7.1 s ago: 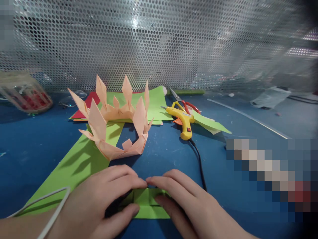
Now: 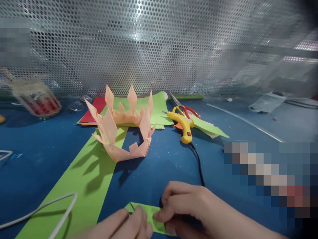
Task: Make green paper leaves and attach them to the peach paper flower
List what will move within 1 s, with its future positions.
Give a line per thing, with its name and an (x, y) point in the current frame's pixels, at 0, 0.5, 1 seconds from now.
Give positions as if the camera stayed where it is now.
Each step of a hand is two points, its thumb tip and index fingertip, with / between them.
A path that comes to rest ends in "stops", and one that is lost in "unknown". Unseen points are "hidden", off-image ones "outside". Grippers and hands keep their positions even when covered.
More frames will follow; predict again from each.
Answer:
folded green paper leaf: (151, 218) (141, 192) (145, 188)
right hand: (170, 218)/(155, 235) (157, 195)/(150, 203) (141, 221)/(140, 166)

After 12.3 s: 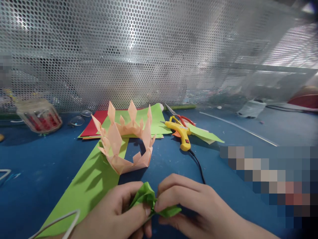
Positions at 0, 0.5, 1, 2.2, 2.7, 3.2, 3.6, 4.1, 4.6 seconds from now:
folded green paper leaf: (151, 202) (151, 208) (148, 209) (148, 215) (145, 214) (146, 211) (147, 212) (148, 204) (155, 214)
left hand: (166, 208)/(151, 219) (161, 217)/(149, 225) (164, 237)/(149, 225) (167, 237)/(162, 233) (166, 227)/(164, 232) (164, 223)/(159, 226) (157, 230)/(161, 228) (175, 205)/(160, 219) (165, 197)/(161, 214)
right hand: (158, 212)/(155, 219) (157, 218)/(161, 225) (153, 218)/(159, 225) (159, 216)/(154, 209) (146, 224)/(152, 206) (151, 208)/(156, 213) (147, 221)/(147, 205) (153, 205)/(150, 186) (160, 204)/(160, 187)

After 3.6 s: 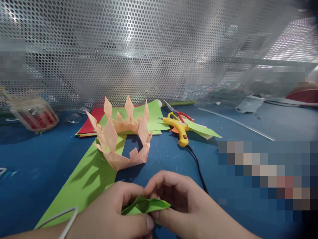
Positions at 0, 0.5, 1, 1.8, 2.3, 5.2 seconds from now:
folded green paper leaf: (143, 206) (144, 199) (151, 209) (154, 206) (151, 212) (145, 212)
left hand: (153, 224)/(157, 222) (170, 199)/(156, 213) (161, 192)/(157, 208) (167, 212)/(152, 201) (163, 214)/(144, 207) unknown
right hand: (143, 215)/(144, 200) (148, 200)/(147, 182) (156, 199)/(156, 182) (148, 195)/(156, 197) (155, 196)/(165, 192) (154, 215)/(141, 216)

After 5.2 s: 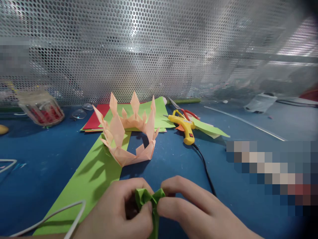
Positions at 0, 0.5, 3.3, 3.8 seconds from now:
folded green paper leaf: (153, 208) (152, 215) (154, 219) (157, 213)
right hand: (163, 212)/(149, 211) (158, 194)/(155, 201) (140, 203)/(149, 199) (156, 196)/(159, 213)

